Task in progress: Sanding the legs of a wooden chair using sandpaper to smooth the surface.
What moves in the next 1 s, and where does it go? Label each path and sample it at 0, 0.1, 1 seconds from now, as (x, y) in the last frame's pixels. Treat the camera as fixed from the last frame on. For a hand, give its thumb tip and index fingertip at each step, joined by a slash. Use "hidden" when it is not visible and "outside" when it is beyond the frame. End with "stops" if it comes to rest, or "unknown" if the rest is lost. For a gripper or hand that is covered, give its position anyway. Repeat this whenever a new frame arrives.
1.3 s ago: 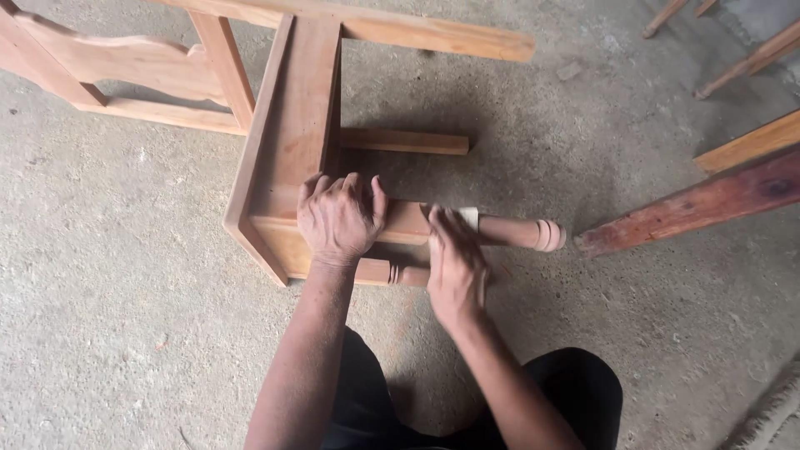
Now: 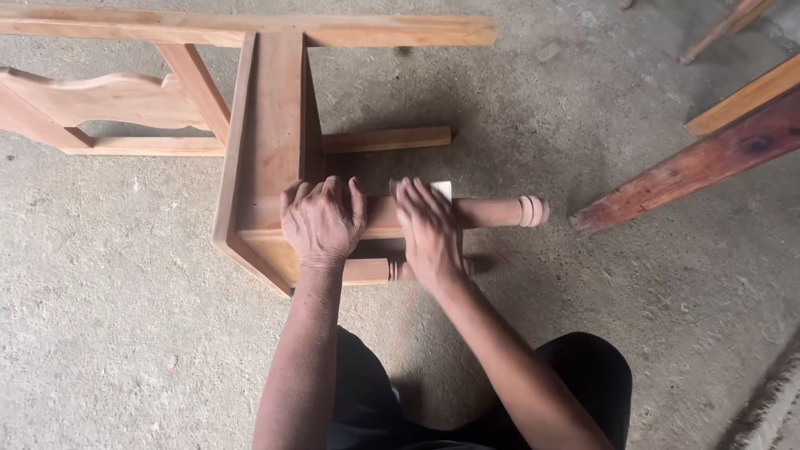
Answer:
wooden chair: (272, 138) (272, 133) (310, 126)
small piece of sandpaper: (438, 191) (449, 219) hidden
right hand: (405, 207)/(404, 189) (418, 245)/(415, 228) (478, 245)/(449, 232)

